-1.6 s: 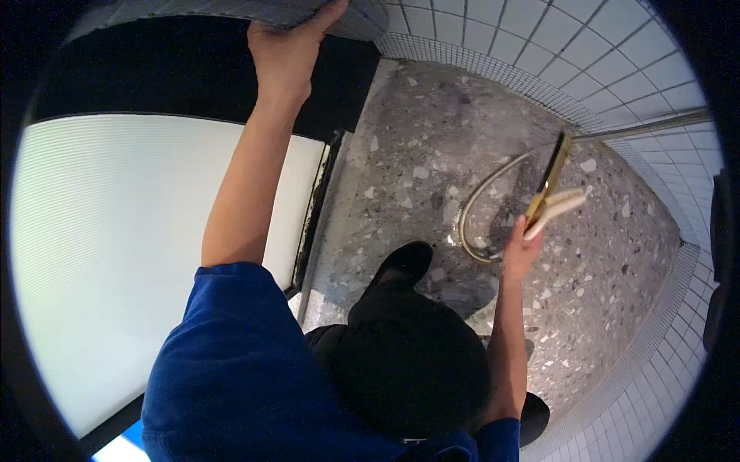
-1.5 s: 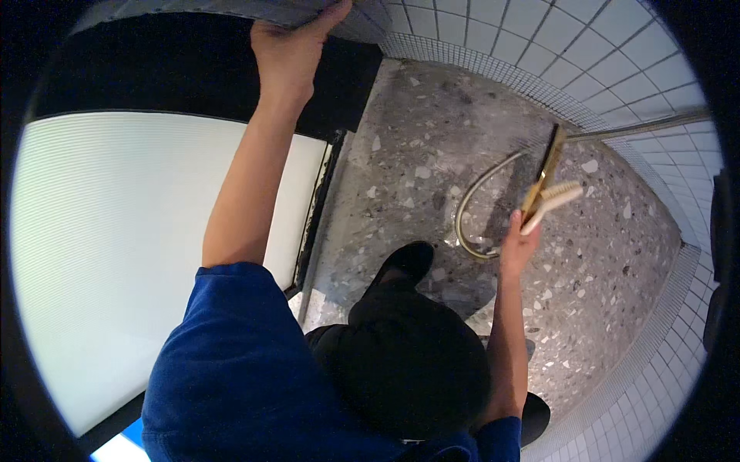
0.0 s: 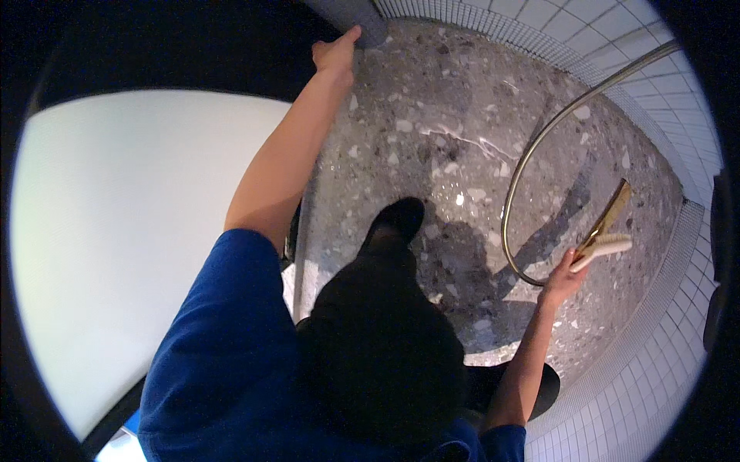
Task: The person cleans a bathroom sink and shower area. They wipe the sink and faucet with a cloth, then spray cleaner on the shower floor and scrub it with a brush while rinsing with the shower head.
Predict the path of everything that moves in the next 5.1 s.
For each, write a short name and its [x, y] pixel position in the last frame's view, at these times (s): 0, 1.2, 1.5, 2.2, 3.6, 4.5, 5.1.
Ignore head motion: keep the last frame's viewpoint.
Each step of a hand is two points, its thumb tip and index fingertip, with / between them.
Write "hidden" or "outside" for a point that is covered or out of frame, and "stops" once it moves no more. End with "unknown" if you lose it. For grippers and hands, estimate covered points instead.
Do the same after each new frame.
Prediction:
gold handheld shower head: [604, 219] [320, 152] [378, 126] [585, 248] [583, 364] [682, 290] [660, 260]
white scrub brush: [600, 249] [348, 152] [330, 135] [304, 291] [564, 388] [608, 358] [522, 380]
left hand: [360, 33]/[332, 44] [365, 171]/[376, 184] [338, 138]/[344, 147] [311, 291]/[312, 289] [569, 382]/[568, 367] [658, 305]/[662, 285] [644, 272]/[643, 268]
right hand: [571, 250]/[581, 250] [369, 201]/[376, 163] [386, 172]/[409, 144] [577, 286]/[591, 277] [555, 358]/[558, 362] [614, 363]/[616, 343] [515, 384]/[505, 382]

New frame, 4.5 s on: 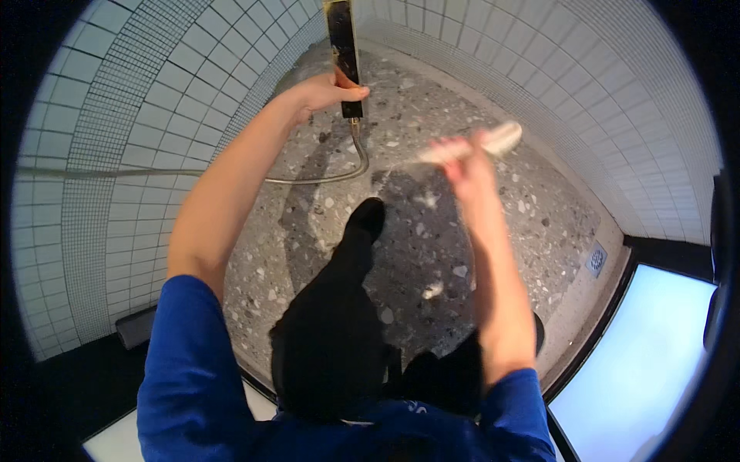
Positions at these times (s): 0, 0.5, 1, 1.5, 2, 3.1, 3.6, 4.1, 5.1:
gold handheld shower head: [343, 55] [382, 62] [470, 77] [533, 131] [601, 205] [599, 221] [593, 224] [600, 231] [570, 233]
white scrub brush: [474, 146] [527, 222] [462, 59] [612, 192] [597, 271] [621, 278] [608, 272] [622, 273] [586, 262]
small round metal drain insert: hidden hidden hidden hidden hidden [599, 259] [599, 259] [599, 259] [585, 230]
left hand: [364, 96]/[349, 92] [396, 88]/[390, 90] [447, 105]/[445, 101] [510, 136]/[514, 132] [580, 210]/[583, 205] [578, 234]/[582, 224] [575, 233]/[582, 224] [578, 237]/[585, 225] [546, 229]/[550, 223]
right hand: [483, 134]/[453, 135] [527, 264]/[523, 275] [465, 109]/[466, 105] [596, 225]/[595, 218] [568, 291]/[572, 284] [585, 287]/[587, 282] [577, 285]/[579, 280] [586, 284]/[588, 279] [575, 233]/[578, 227]

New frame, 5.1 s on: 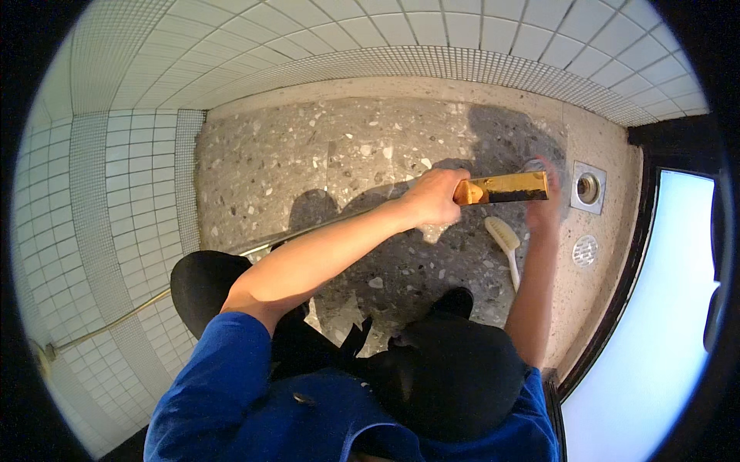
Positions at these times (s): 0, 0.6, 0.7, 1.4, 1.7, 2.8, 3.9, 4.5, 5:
gold handheld shower head: [499, 188] [308, 114] [361, 99] [550, 262] [546, 258] [529, 95] [567, 197] [560, 235] [552, 230]
white scrub brush: [508, 246] [512, 247] [518, 255] [523, 280] [523, 280] [591, 219] [568, 259] [548, 314] [554, 344]
round slotted drain cover: [585, 249] [585, 249] [588, 253] [577, 229] [567, 234] [545, 206] stops
small round metal drain insert: [534, 169] [498, 171] stops
left hand: [450, 204]/[459, 190] [312, 153]/[313, 146] [353, 144]/[354, 135] [510, 249]/[522, 242] [503, 252]/[515, 244] [489, 147]/[497, 122] [508, 216]/[530, 194] [507, 245]/[535, 231] [500, 250]/[530, 234]
right hand: [535, 170]/[539, 159] [541, 210]/[561, 200] [572, 242]/[593, 243] [575, 234]/[587, 238] [568, 228]/[570, 219] [567, 239]/[574, 239] [559, 275]/[571, 260] [525, 327]/[540, 317] [540, 339]/[552, 336]

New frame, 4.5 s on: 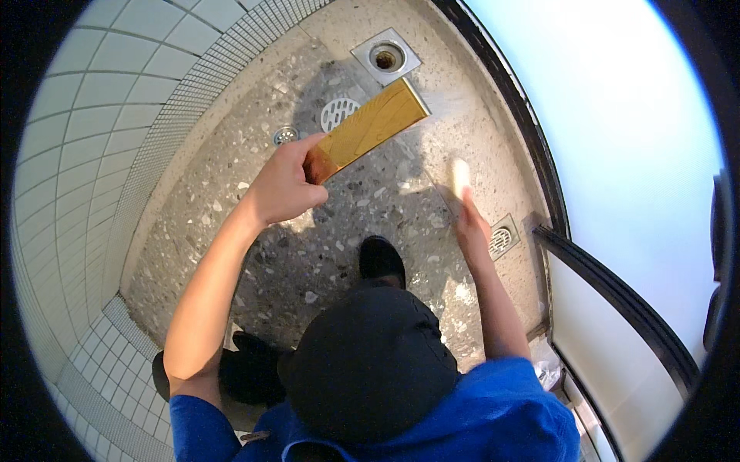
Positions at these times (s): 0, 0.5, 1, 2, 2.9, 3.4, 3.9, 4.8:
gold handheld shower head: [365, 129] [355, 133] [374, 140] [333, 115] [286, 127] [274, 120] [199, 120] [150, 364]
white scrub brush: [462, 187] [499, 202] [442, 176] [452, 131] [475, 176] [452, 151] [461, 163] [256, 71]
left hand: [323, 191]/[342, 151] [323, 199]/[342, 157] [335, 207]/[354, 160] [309, 185]/[311, 150] [282, 193]/[284, 155] [273, 189]/[271, 158] [228, 174]/[219, 156] [179, 365]/[165, 367]
right hand: [463, 212]/[469, 192] [488, 208]/[498, 194] [457, 195]/[461, 175] [432, 141]/[431, 137] [471, 155]/[468, 147] [446, 130]/[452, 127] [455, 148]/[464, 144] [282, 66]/[279, 62]

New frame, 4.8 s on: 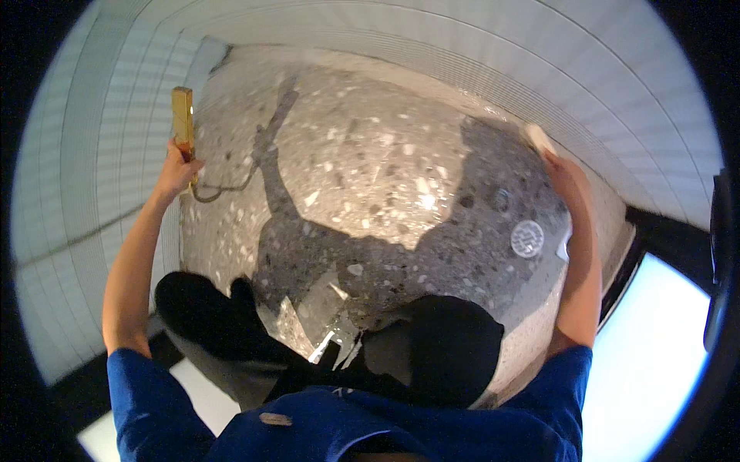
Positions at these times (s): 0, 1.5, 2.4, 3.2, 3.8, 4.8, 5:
gold handheld shower head: [183, 125] [295, 212] [419, 339] [455, 398] [446, 401] [443, 386] [438, 380]
white scrub brush: [543, 147] [352, 337] [395, 371] [392, 387] stops
round slotted drain cover: [469, 383] [469, 383] [469, 383] [449, 388] [459, 406] [438, 412] [438, 412]
left hand: [201, 161]/[188, 143] [287, 242]/[293, 225] [379, 344]/[396, 338] [422, 384]/[440, 381] [418, 387]/[439, 386] [410, 381]/[429, 379] [406, 379]/[423, 375]
right hand: [549, 163]/[546, 153] [361, 357]/[369, 340] [397, 374]/[417, 367] [471, 380]/[470, 368] [469, 400]/[475, 390] [463, 382]/[464, 371] [459, 377]/[461, 371]

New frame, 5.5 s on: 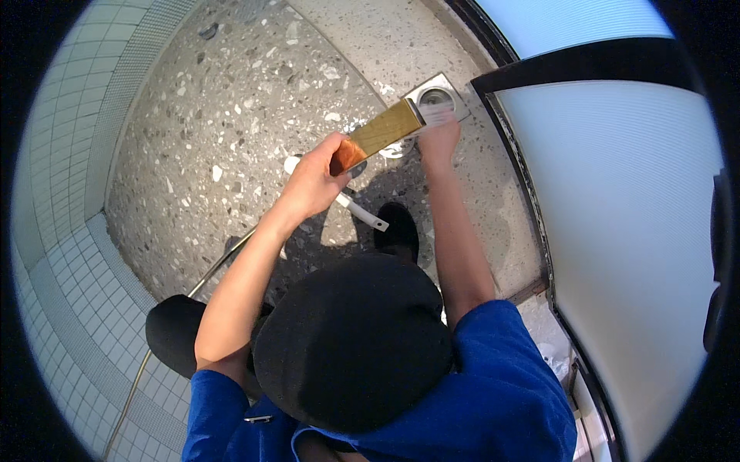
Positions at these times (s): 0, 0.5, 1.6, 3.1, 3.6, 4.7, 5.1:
gold handheld shower head: [376, 135] [316, 116] [357, 117] [300, 98] [354, 121] [393, 162] [372, 171]
white scrub brush: [342, 199] [342, 199] [342, 199] [421, 56] [403, 84] [505, 224] [460, 190]
small round metal drain insert: [436, 104] [379, 145] [305, 134] stops
left hand: [347, 178]/[347, 147] [309, 170]/[305, 142] [330, 162]/[330, 134] [292, 145]/[284, 120] [330, 163]/[327, 135] [360, 190]/[365, 165] [336, 189]/[343, 175]
right hand: [415, 110]/[418, 115] [370, 163]/[381, 139] [439, 155]/[444, 139] [422, 87]/[433, 71] [418, 121]/[427, 105] [492, 247]/[503, 232] [466, 221]/[472, 204]

